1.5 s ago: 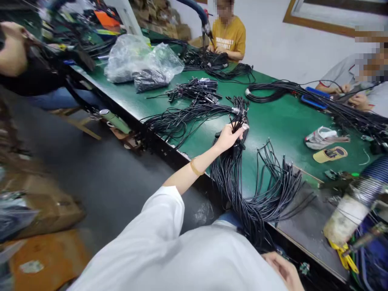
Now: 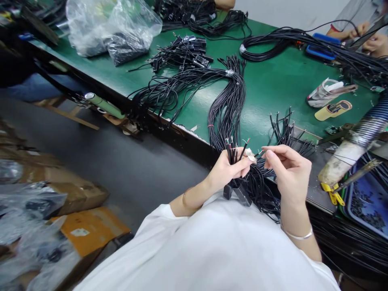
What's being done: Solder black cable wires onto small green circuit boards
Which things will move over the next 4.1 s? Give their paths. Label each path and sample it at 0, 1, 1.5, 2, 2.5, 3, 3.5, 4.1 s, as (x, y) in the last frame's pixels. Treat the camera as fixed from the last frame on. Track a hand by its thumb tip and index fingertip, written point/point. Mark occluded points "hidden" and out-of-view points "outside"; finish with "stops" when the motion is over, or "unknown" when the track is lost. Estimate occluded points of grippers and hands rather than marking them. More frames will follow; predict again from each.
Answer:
bunch of short black cables with plastic connectors: (233, 164) (221, 171) (224, 167) (227, 170) (218, 165) (219, 165) (220, 164) (227, 167)
left hand: (257, 159)/(252, 164) (242, 169)/(239, 175) (243, 164)/(239, 169) (246, 167)/(243, 177) (239, 158)/(235, 163) (240, 160)/(237, 166) (241, 161)/(237, 167) (248, 167)/(239, 167)
right hand: (266, 151)/(262, 148) (246, 169)/(244, 171) (248, 163)/(247, 166) (249, 155)/(247, 155) (245, 157)/(242, 156) (246, 159)/(244, 162) (247, 163)/(244, 163) (243, 167)/(242, 165)

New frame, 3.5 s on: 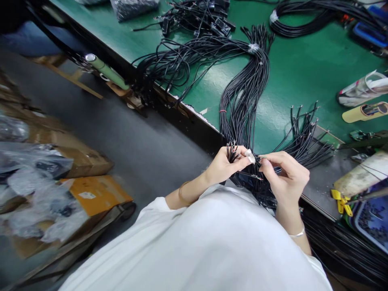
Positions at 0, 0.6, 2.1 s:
bunch of short black cables with plastic connectors: (232, 158) (239, 162) (239, 165)
left hand: (259, 159)/(250, 163) (264, 166)/(251, 164) (264, 172)/(253, 171)

